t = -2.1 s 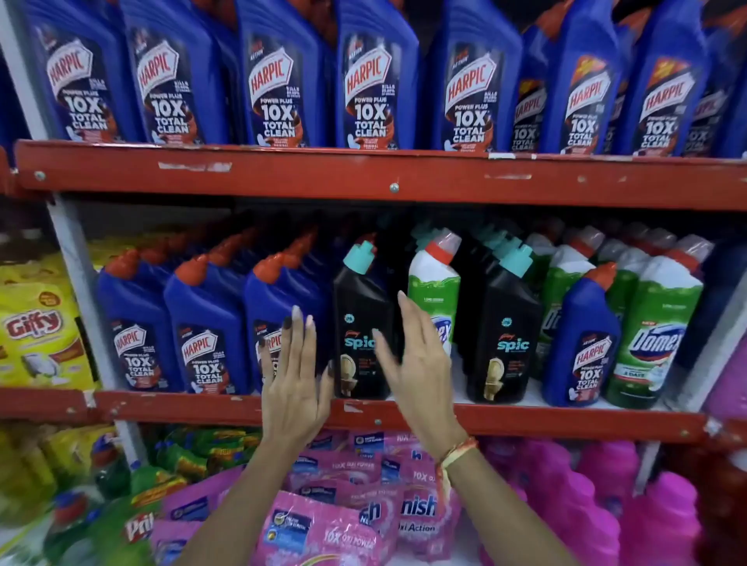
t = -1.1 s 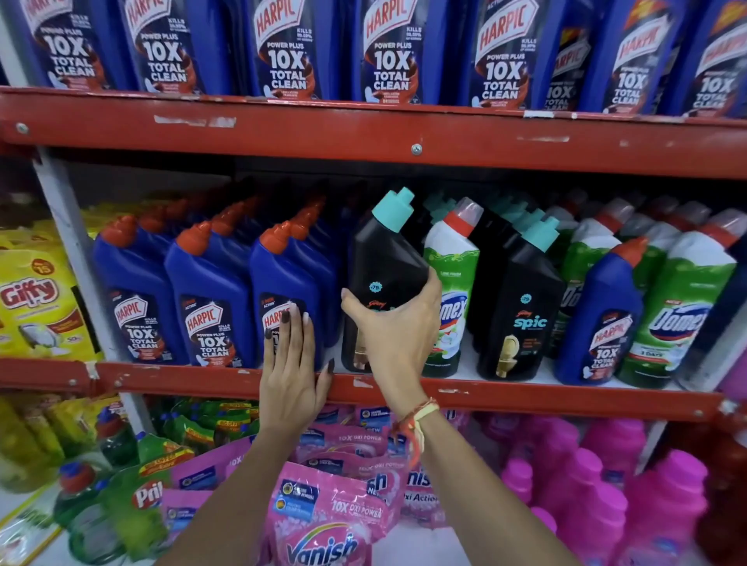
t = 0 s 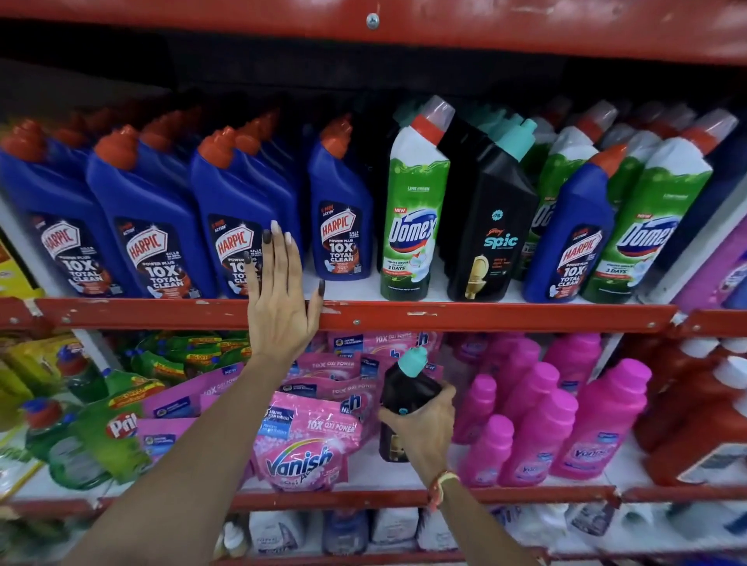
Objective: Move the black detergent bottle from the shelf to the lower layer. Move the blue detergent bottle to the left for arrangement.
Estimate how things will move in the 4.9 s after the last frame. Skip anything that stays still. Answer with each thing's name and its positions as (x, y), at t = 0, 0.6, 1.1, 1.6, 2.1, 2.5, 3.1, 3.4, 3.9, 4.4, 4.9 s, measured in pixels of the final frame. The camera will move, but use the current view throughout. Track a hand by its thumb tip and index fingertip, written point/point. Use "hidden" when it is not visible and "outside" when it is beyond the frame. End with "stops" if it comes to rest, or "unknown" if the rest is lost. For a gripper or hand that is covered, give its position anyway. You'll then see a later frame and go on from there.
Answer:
black Spic bottle with teal cap: (406, 406) (405, 418) stops
blue Harpic bottle with orange cap: (574, 231) (574, 231) (574, 231) (574, 233) (572, 233) (569, 201) (335, 208) (327, 225) (328, 228) (328, 225) (335, 225)
left hand: (319, 277)/(283, 233) (317, 278)/(291, 236) (319, 280)/(294, 238) (318, 281)/(294, 240) (318, 279)/(295, 238) (319, 280)/(294, 238) (279, 267)/(249, 219) (279, 267)/(250, 222) (279, 264)/(250, 224) (295, 259)/(268, 215) (295, 260)/(268, 217)
right hand: (374, 414)/(428, 390) (379, 426)/(422, 391) (475, 293)/(489, 269) (548, 232)/(619, 220) (539, 233)/(617, 221) (528, 199)/(621, 164) (292, 214)/(364, 175) (291, 228)/(356, 192) (291, 228)/(359, 197) (304, 223)/(366, 192) (384, 204)/(454, 184)

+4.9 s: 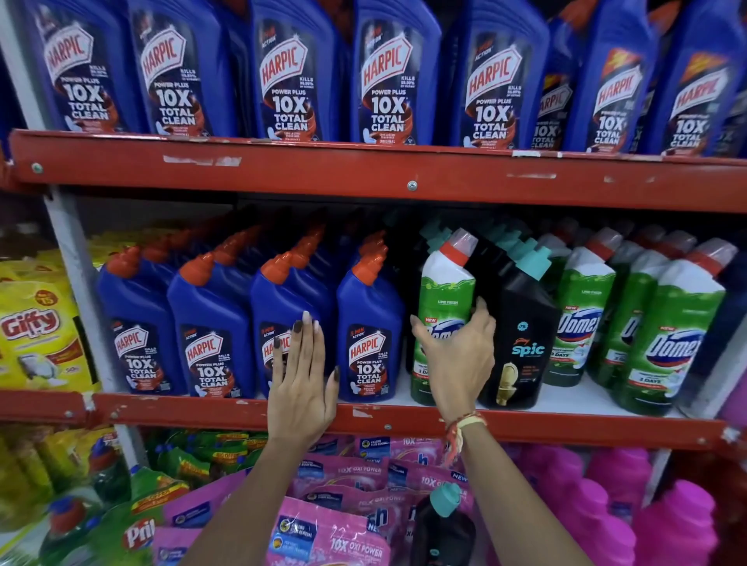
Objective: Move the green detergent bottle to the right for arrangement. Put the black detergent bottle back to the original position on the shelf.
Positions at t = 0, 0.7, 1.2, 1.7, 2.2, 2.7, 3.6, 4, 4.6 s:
black Spic bottle with teal cap: (442, 539) (442, 539) (442, 539) (442, 539) (442, 539) (442, 539) (442, 533) (454, 473) (448, 348)
green and white Domex bottle: (444, 319) (494, 317) (603, 322) (597, 326) stops
right hand: (416, 314)/(479, 296) (464, 309)/(506, 298) (572, 311)/(609, 317) (563, 313)/(604, 320) (564, 319)/(644, 305) (468, 424)/(478, 400) (414, 525)/(462, 500) (421, 461)/(467, 417) (421, 304)/(474, 283)

